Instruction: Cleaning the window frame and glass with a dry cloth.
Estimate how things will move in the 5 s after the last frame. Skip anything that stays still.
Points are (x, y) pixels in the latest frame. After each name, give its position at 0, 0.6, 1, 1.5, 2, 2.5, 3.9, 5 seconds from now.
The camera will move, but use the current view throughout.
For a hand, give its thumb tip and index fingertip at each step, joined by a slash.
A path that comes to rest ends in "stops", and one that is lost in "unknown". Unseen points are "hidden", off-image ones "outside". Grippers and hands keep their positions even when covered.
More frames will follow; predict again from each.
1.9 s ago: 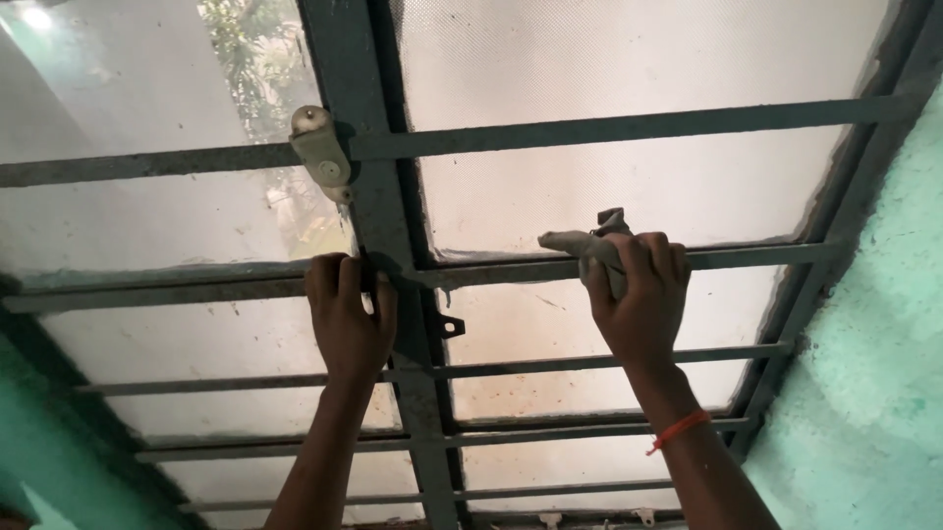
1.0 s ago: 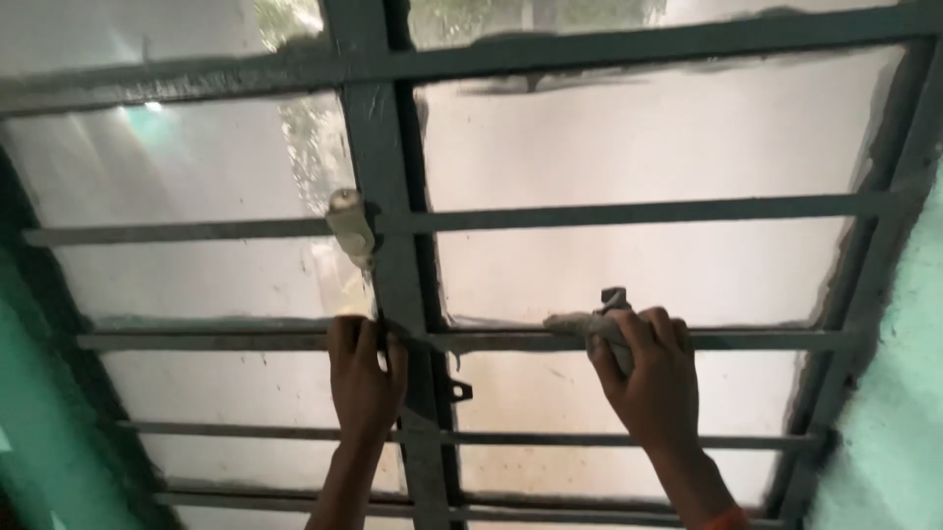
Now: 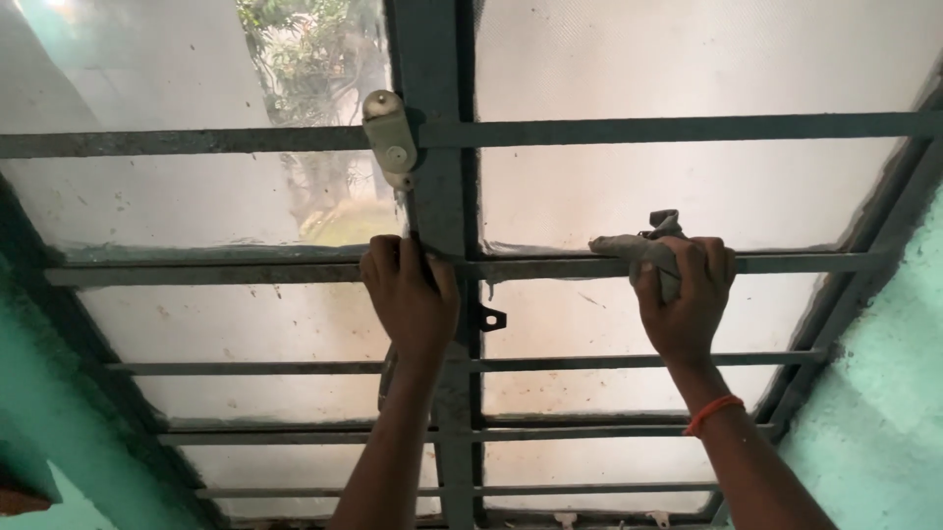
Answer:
grey cleaning cloth: (650, 255) (652, 254) (651, 253) (508, 253) (492, 264) (499, 252) (478, 239) (613, 246)
right hand: (645, 263)/(659, 246) (644, 264)/(659, 251) (636, 267)/(655, 248) (512, 272)/(523, 244) (484, 259)/(504, 254) (497, 252)/(511, 207) (479, 265)/(488, 237) (614, 266)/(621, 239)

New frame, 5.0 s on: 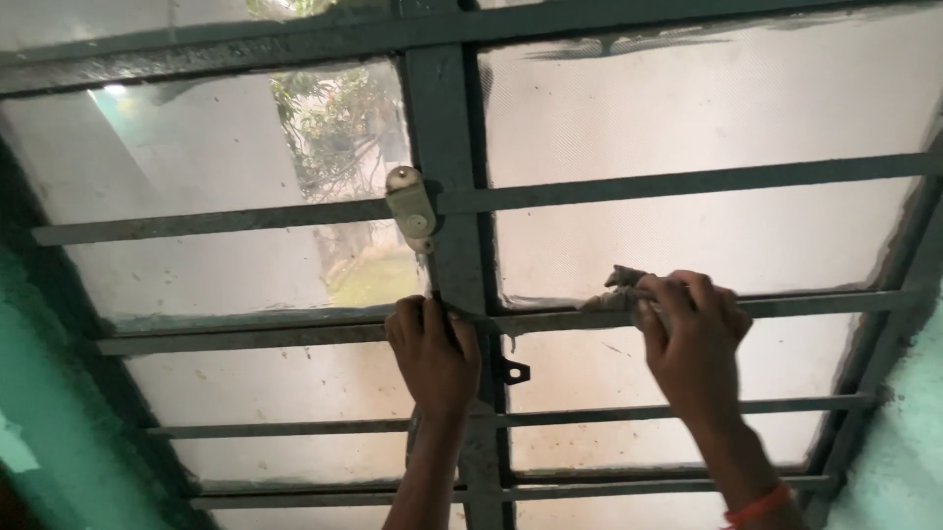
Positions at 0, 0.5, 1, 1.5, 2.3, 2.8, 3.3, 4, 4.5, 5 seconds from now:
grey cleaning cloth: (626, 294) (663, 295) (846, 271) (663, 292) (671, 369) (618, 402) (479, 430) (498, 449) outside outside
left hand: (454, 314)/(444, 309) (445, 315)/(434, 309) (445, 312)/(435, 307) (448, 313)/(434, 305) (439, 312)/(433, 306) (439, 309)/(432, 304) (435, 303)/(427, 296) (505, 492)/(469, 452) outside/(515, 528) outside
right hand: (629, 314)/(634, 287) (659, 317)/(660, 294) (843, 285)/(853, 287) (654, 321)/(662, 286) (647, 399)/(665, 379) (628, 428)/(649, 392) (491, 418)/(504, 390) (521, 446)/(524, 421) outside/(527, 509) outside

